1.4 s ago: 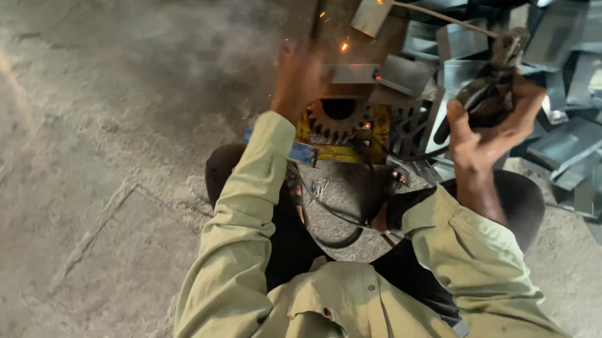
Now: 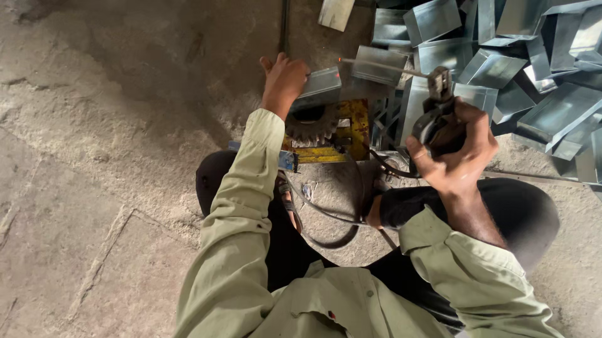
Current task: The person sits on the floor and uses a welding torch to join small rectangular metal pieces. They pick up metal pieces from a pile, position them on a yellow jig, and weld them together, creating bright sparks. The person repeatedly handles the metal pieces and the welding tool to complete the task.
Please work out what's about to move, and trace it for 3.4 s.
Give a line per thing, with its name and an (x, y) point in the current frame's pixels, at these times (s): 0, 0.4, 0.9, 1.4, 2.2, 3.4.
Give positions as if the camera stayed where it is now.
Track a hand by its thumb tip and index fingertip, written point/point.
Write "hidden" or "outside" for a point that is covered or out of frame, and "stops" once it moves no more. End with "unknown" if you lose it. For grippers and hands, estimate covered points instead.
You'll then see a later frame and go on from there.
black welding electrode holder with rod: (438, 105) (421, 108) (418, 112) (425, 104) (553, 127) hidden
left hand: (299, 79)/(302, 82) (286, 50)/(289, 44) (282, 40)/(286, 33) (281, 39)/(286, 32) (294, 44)/(296, 37) (316, 62)/(317, 55)
right hand: (416, 136)/(453, 111) (402, 140)/(436, 108) (401, 143)/(437, 110) (413, 134)/(445, 104) (597, 121)/(561, 112) outside

